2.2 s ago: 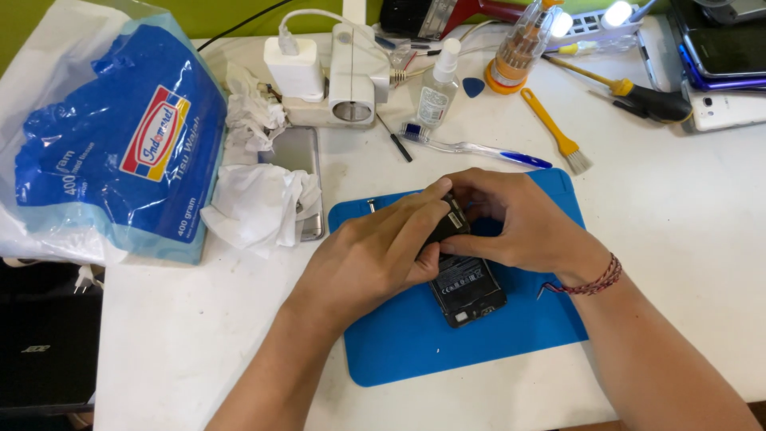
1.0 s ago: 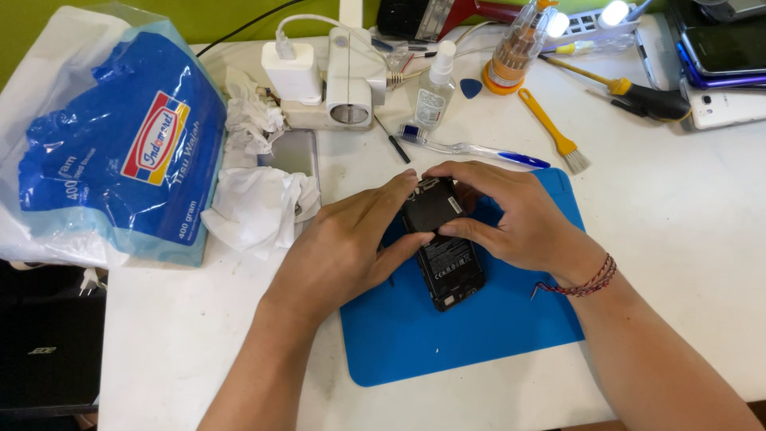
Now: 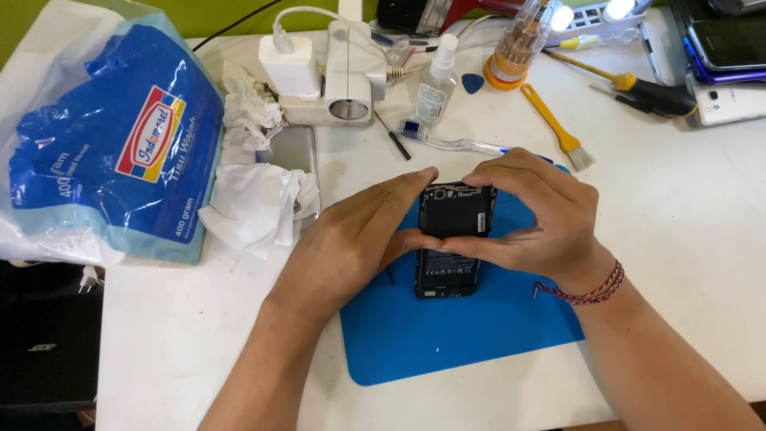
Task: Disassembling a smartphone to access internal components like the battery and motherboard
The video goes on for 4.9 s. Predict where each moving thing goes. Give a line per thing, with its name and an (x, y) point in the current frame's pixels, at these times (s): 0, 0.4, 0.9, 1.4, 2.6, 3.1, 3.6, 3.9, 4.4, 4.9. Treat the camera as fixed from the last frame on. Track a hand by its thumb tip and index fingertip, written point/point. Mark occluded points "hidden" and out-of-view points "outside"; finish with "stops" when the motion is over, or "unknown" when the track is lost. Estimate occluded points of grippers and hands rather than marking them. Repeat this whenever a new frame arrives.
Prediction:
opened black smartphone: (451, 243) (448, 252) (447, 261) (448, 238) (443, 248) stops
black plastic motherboard cover: (456, 211) (451, 213) (434, 208) (430, 196) (432, 201) (430, 201) (431, 203) (431, 204) (426, 203) (425, 205)
left hand: (436, 239)/(429, 173) (437, 243)/(431, 176) (431, 235)/(411, 178) (438, 229)/(421, 164) (440, 225)/(424, 178) (437, 223)/(418, 180) (436, 224)/(417, 182) (434, 223)/(415, 182) (442, 229)/(414, 178) (443, 231)/(415, 184)
right hand: (439, 243)/(475, 178) (441, 243)/(470, 183) (437, 233)/(433, 177) (447, 228)/(429, 174) (444, 230)/(453, 216) (443, 221)/(454, 212) (444, 220)/(450, 211) (441, 219)/(447, 208) (438, 225)/(439, 197) (434, 227)/(435, 198)

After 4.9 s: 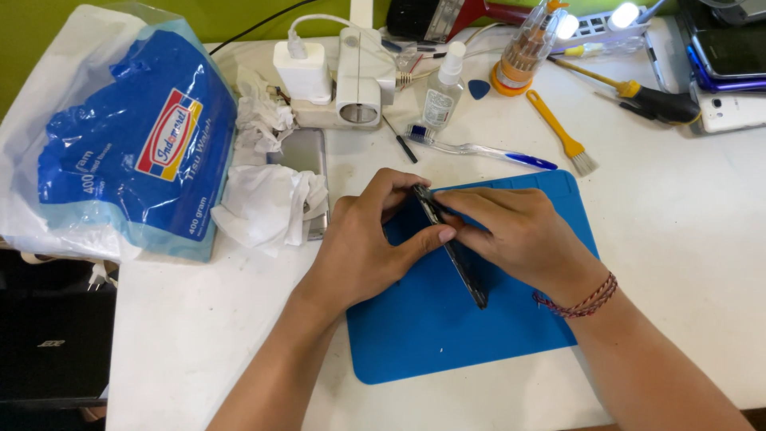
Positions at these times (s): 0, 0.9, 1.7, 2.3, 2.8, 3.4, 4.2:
opened black smartphone: (451, 247) (451, 248) (456, 260) (457, 264) (464, 283) (464, 290) (464, 290)
black plastic motherboard cover: (432, 206) (435, 206) (488, 190) (466, 161) (460, 165) (441, 170) (439, 155)
left hand: (450, 231)/(423, 185) (449, 229)/(422, 184) (448, 258)/(436, 196) (428, 225)/(428, 192) (436, 248)/(445, 207) (429, 221)/(433, 196) (372, 172)/(371, 163)
right hand: (441, 227)/(442, 199) (442, 225)/(450, 209) (499, 187)/(496, 182) (481, 164)/(464, 146) (471, 176)/(471, 165) (461, 182)/(457, 178) (468, 166)/(464, 168)

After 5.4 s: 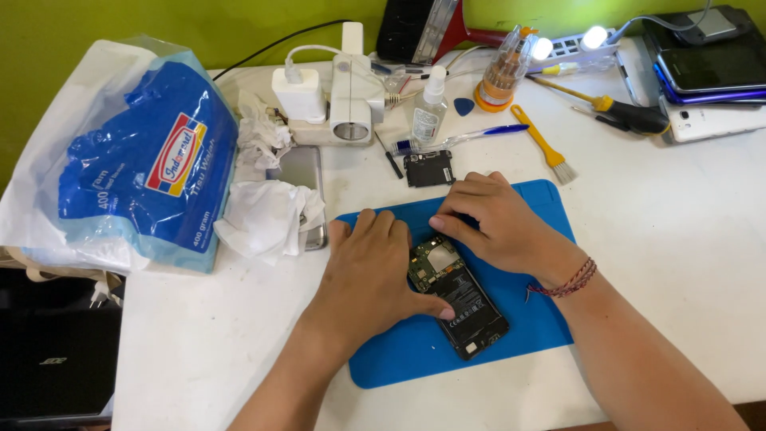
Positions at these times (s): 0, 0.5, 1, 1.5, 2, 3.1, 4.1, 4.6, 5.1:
opened black smartphone: (455, 296) (455, 283) (436, 272) (430, 262) (432, 262) (433, 266) stops
left hand: (451, 315)/(398, 258) (441, 292)/(402, 244) (407, 213)/(399, 225) (406, 204)/(396, 216) stops
right hand: (433, 223)/(439, 230) (428, 221)/(438, 225) (431, 200)/(433, 207) (442, 208)/(440, 206) (440, 232)/(448, 246) (404, 239)/(436, 244) (422, 252)/(439, 232) (443, 240)/(442, 248) (439, 236)/(424, 244)

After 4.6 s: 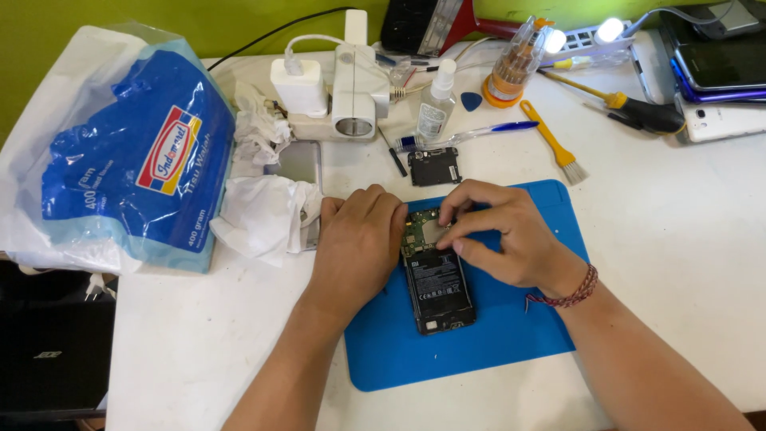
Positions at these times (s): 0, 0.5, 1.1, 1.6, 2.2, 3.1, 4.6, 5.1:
right hand: (449, 242)/(447, 251) (444, 238)/(428, 246) (439, 236)/(434, 251) (439, 235)/(430, 253) (436, 229)/(437, 250) (428, 233)/(428, 249) (433, 227)/(429, 260) (436, 221)/(425, 256)

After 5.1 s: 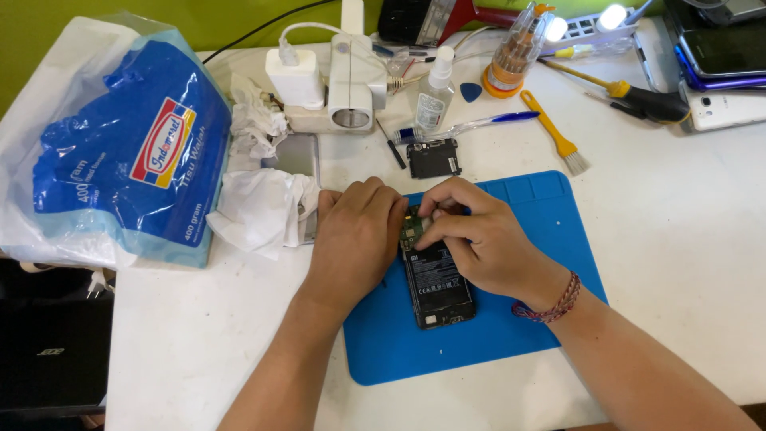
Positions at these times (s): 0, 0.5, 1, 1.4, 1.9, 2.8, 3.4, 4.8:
left hand: (406, 198)/(396, 212) (404, 199)/(397, 212) (405, 197)/(398, 213) (406, 196)/(397, 215) (401, 189)/(398, 209) (403, 199)/(409, 203) (417, 208)/(425, 213) (417, 211)/(423, 216)
right hand: (434, 214)/(423, 249) (438, 210)/(421, 249) (459, 192)/(445, 220) (468, 176)/(445, 198) (457, 179)/(438, 193) (449, 204)/(449, 184) (449, 212)/(450, 213) (447, 217)/(455, 220)

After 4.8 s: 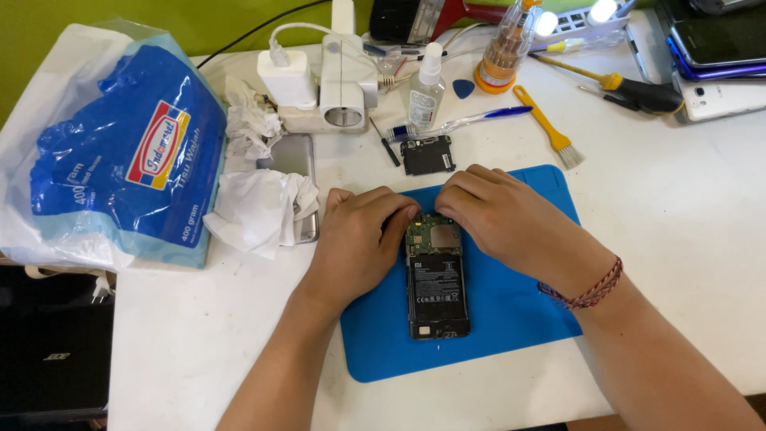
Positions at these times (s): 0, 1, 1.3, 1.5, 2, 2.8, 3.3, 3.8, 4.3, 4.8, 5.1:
opened black smartphone: (436, 277) (430, 282) (436, 261) (431, 264) (428, 267) (436, 257) (438, 255) (446, 259) stops
left hand: (411, 208)/(417, 213) (413, 222)/(419, 217) (414, 207)/(420, 197) (405, 205)/(415, 195) (400, 210)/(411, 201) (387, 204)/(405, 190) (393, 214)/(412, 189) (402, 218)/(421, 194) (405, 220)/(423, 196) stops
right hand: (441, 213)/(449, 216) (442, 218)/(436, 210) (448, 204)/(451, 180) (441, 203)/(447, 183) (433, 205)/(442, 189) (440, 191)/(449, 178) (444, 192)/(444, 180) (433, 204)/(436, 189) (431, 210)/(436, 197) (425, 223)/(423, 203) (424, 216)/(422, 203)

